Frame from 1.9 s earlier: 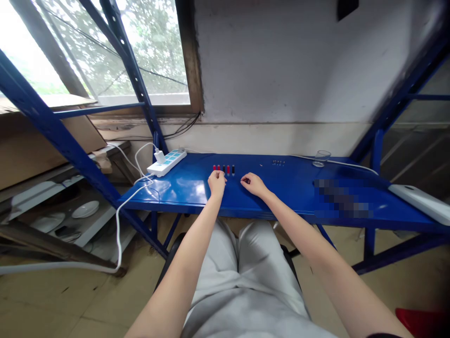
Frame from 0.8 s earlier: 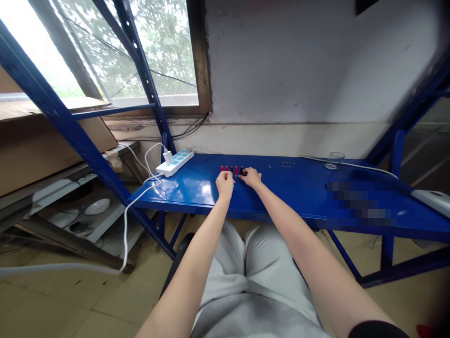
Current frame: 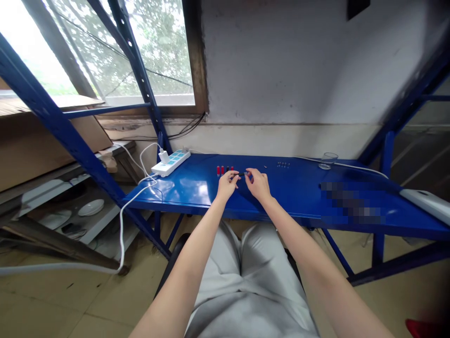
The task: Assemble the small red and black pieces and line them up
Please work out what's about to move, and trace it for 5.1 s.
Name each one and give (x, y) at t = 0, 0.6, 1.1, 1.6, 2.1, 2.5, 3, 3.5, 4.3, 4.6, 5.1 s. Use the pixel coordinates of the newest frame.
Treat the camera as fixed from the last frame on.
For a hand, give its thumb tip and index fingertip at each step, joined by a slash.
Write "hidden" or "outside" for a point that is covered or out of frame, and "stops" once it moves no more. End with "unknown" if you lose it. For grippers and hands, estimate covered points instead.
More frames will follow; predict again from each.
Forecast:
small clear insert: hidden hidden hidden hidden hidden hidden (250, 177) (252, 176) (241, 174) (243, 174) (244, 176)
left hand: (239, 176)/(239, 173) (244, 178)/(242, 176) (244, 177)/(242, 177) (242, 175)/(241, 180) (240, 173)/(238, 186) (241, 173)/(241, 177) stops
right hand: (248, 175)/(246, 171) (253, 171)/(253, 183) (253, 172)/(253, 183) (252, 172)/(251, 183) (252, 172)/(253, 184) (253, 172)/(254, 184) (254, 172)/(255, 184) (257, 170)/(258, 183) (245, 177)/(249, 183) (243, 179)/(247, 188) (242, 183)/(243, 188)

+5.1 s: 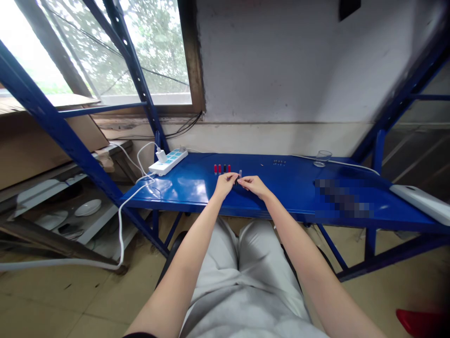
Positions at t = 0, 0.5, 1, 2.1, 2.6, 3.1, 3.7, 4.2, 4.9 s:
small black piece: (237, 178) (241, 176) (253, 167) stops
small red piece: (229, 168) (229, 168) (229, 168) (229, 168) (229, 168) (229, 169) (229, 170) (235, 173) (237, 173)
small clear insert: (240, 174) (246, 170) (257, 164) stops
left hand: (238, 175)/(239, 176) (235, 174)/(238, 172) (234, 177)/(238, 175) (227, 174)/(230, 172) (222, 173)/(224, 172) (222, 173)/(224, 171) (222, 173)/(224, 171) (234, 172)/(234, 168) (234, 173)/(233, 173)
right hand: (238, 181)/(240, 186) (240, 177)/(244, 180) (254, 169)/(255, 169) (257, 172)/(259, 171) (248, 175)/(247, 174) (229, 176)/(231, 170) (229, 175)/(228, 171) (238, 174)/(234, 171) (244, 174)/(240, 167)

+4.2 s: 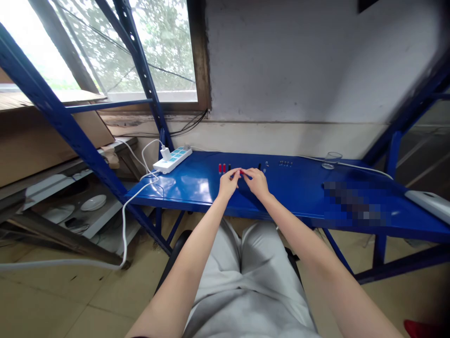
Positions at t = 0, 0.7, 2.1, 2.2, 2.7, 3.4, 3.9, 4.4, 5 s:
small red piece: (241, 173) (243, 173) (244, 178) (245, 178) (244, 178) (246, 174) (263, 171) stops
left hand: (239, 172)/(239, 168) (240, 173)/(238, 172) (242, 172)/(240, 176) (242, 173)/(241, 176) (242, 173)/(242, 174) (237, 173)/(240, 175) (238, 175)/(241, 177) stops
right hand: (244, 174)/(239, 170) (250, 174)/(245, 167) (252, 169)/(250, 174) (247, 172)/(246, 174) (240, 180)/(242, 181) (244, 177)/(246, 178) (261, 173)/(263, 174) stops

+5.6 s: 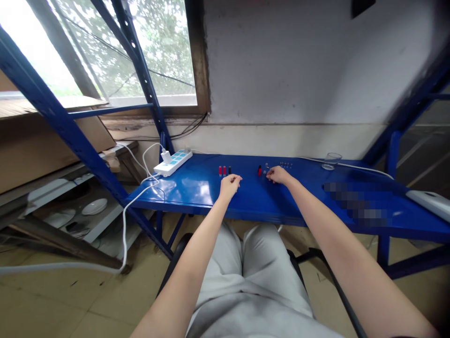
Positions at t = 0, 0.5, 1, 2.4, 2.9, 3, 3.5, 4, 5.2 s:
small black piece: (230, 170) (230, 170) (230, 170) (230, 172) (232, 177) (235, 179) (242, 177) (245, 178) (246, 178)
left hand: (239, 178)/(242, 180) (230, 174)/(234, 176) (219, 174)/(223, 174) (218, 174)/(222, 174) (225, 171)/(225, 170) (231, 172)/(230, 172) (236, 173)/(237, 176) (241, 175)/(238, 176) (242, 176)/(241, 179)
right hand: (266, 177)/(266, 178) (264, 176)/(266, 177) (264, 177)/(267, 175) (229, 175)/(229, 173) (231, 178)/(228, 177) (233, 180)/(230, 178) (247, 177)/(242, 173) (248, 175)/(250, 185) (251, 172)/(252, 181)

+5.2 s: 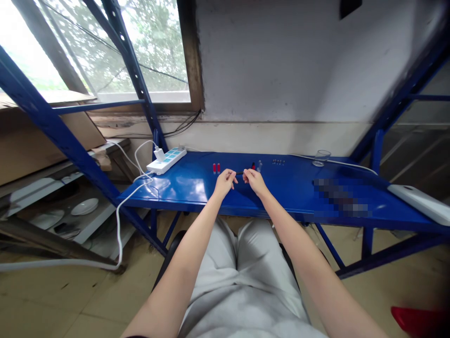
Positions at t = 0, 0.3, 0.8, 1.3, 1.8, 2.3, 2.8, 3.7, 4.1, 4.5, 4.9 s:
small black piece: (238, 175) (237, 175) (237, 175) (237, 175) (236, 175) (235, 175) (236, 174) (235, 174) (235, 174) (227, 174) (235, 177)
left hand: (235, 173)/(234, 176) (234, 172)/(234, 179) (232, 170)/(234, 182) (234, 172)/(234, 177) (231, 170)/(233, 180) (231, 170)/(233, 177) (234, 174)/(234, 173) (230, 170)/(232, 180) (229, 169)/(230, 182) (224, 168)/(226, 179) (239, 174)/(237, 176)

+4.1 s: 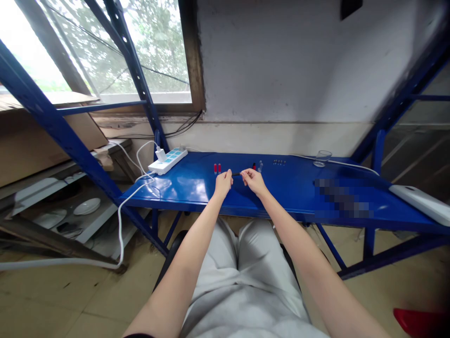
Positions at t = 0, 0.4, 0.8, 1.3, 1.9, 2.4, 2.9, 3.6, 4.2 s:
small black piece: (236, 175) (228, 175) (236, 177) (238, 178) (248, 174) (254, 173) stops
small clear insert: hidden (239, 170) (238, 171) (239, 171) hidden hidden hidden (263, 171) (263, 171)
left hand: (230, 169)/(231, 182) (225, 168)/(227, 179) (240, 174)/(238, 176) (238, 174)/(239, 173) (234, 174)/(237, 173) (235, 176)/(238, 177) (235, 177)/(238, 177) unknown
right hand: (242, 172)/(243, 176) (246, 169)/(245, 173) (244, 171)/(243, 172) (238, 178)/(239, 180) (247, 173)/(250, 175) (254, 173)/(256, 174) (254, 174)/(256, 174) (260, 175)/(262, 177) (259, 176)/(261, 178)

